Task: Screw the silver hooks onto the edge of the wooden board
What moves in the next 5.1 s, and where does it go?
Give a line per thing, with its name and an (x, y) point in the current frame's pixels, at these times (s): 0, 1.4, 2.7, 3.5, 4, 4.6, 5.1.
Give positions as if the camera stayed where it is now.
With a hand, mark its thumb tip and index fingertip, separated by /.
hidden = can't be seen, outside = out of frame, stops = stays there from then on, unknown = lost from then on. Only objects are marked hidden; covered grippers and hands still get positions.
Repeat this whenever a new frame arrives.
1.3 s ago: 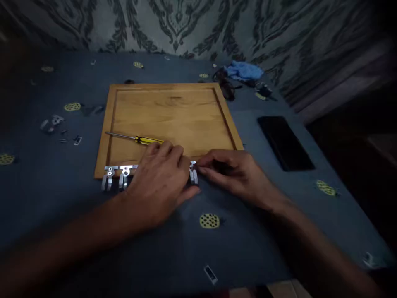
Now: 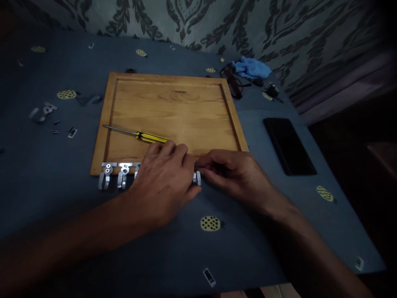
right hand: (199, 168)/(196, 171) (197, 168)/(192, 170) (196, 168)/(195, 171) (197, 167)/(193, 170) (205, 174)/(201, 175) (204, 184)/(192, 184) (203, 183)/(194, 184)

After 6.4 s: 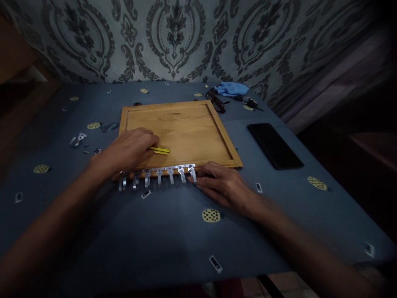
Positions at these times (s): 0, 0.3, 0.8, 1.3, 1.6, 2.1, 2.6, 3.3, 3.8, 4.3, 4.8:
yellow and black screwdriver: (151, 149) (157, 116) (204, 129) (205, 136) (204, 136) (205, 138) (203, 140) hidden hidden hidden hidden
left hand: (152, 148)/(153, 151) (168, 118)/(163, 108) (208, 133)/(220, 107) (211, 143)/(219, 124) (209, 142)/(221, 122) (206, 142)/(222, 123) (214, 142)/(215, 135) (209, 140)/(214, 140) (213, 143)/(216, 138) (217, 138)/(215, 137) unknown

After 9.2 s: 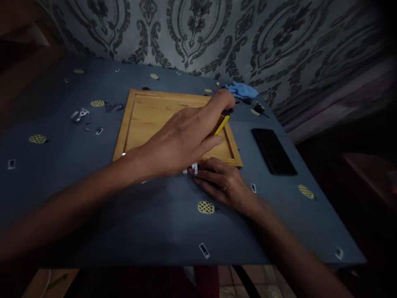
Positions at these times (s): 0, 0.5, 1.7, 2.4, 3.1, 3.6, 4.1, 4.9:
yellow and black screwdriver: (216, 132) (217, 133) hidden (229, 139) (223, 151) (220, 157) (217, 156) (217, 156)
left hand: (216, 135)/(230, 115) (215, 139)/(239, 123) (220, 138)/(236, 127) (227, 145)/(252, 131) (196, 185)/(187, 159) (194, 179)/(184, 159) stops
right hand: (197, 178)/(188, 175) (197, 179)/(189, 176) (198, 180)/(190, 174) (206, 166)/(212, 134) unknown

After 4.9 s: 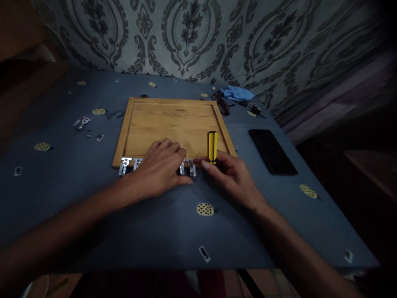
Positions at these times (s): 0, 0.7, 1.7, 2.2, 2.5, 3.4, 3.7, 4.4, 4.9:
yellow and black screwdriver: (212, 157) (211, 158) (210, 159) (209, 158) (209, 159) (205, 161) stops
right hand: (197, 164)/(196, 165) (198, 164)/(196, 166) (197, 165)/(194, 166) (198, 166)/(194, 166) (196, 166)/(193, 166) (195, 167)/(200, 173) (195, 169)/(201, 174) (194, 171)/(198, 173) (194, 170)/(198, 173)

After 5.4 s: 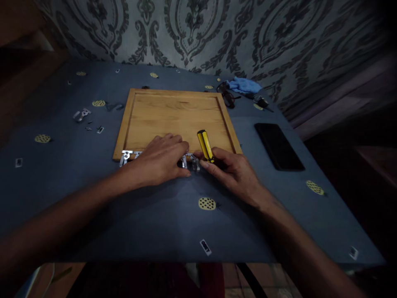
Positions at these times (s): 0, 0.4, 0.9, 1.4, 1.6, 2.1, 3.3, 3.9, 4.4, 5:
yellow and black screwdriver: (208, 155) (208, 155) (208, 155) (211, 153) (237, 139) (239, 136) (218, 136) (217, 135) (215, 140) (231, 137)
left hand: (187, 171)/(185, 157) (192, 173)/(186, 156) (197, 172)/(187, 155) stops
right hand: (197, 163)/(200, 167) (197, 164)/(199, 166) (197, 163)/(202, 167) (199, 162)/(209, 169) (216, 143)/(221, 150) (218, 130)/(218, 136) (197, 138)/(207, 140) (199, 138)/(209, 137) (198, 145)/(208, 142) (220, 133)/(225, 138)

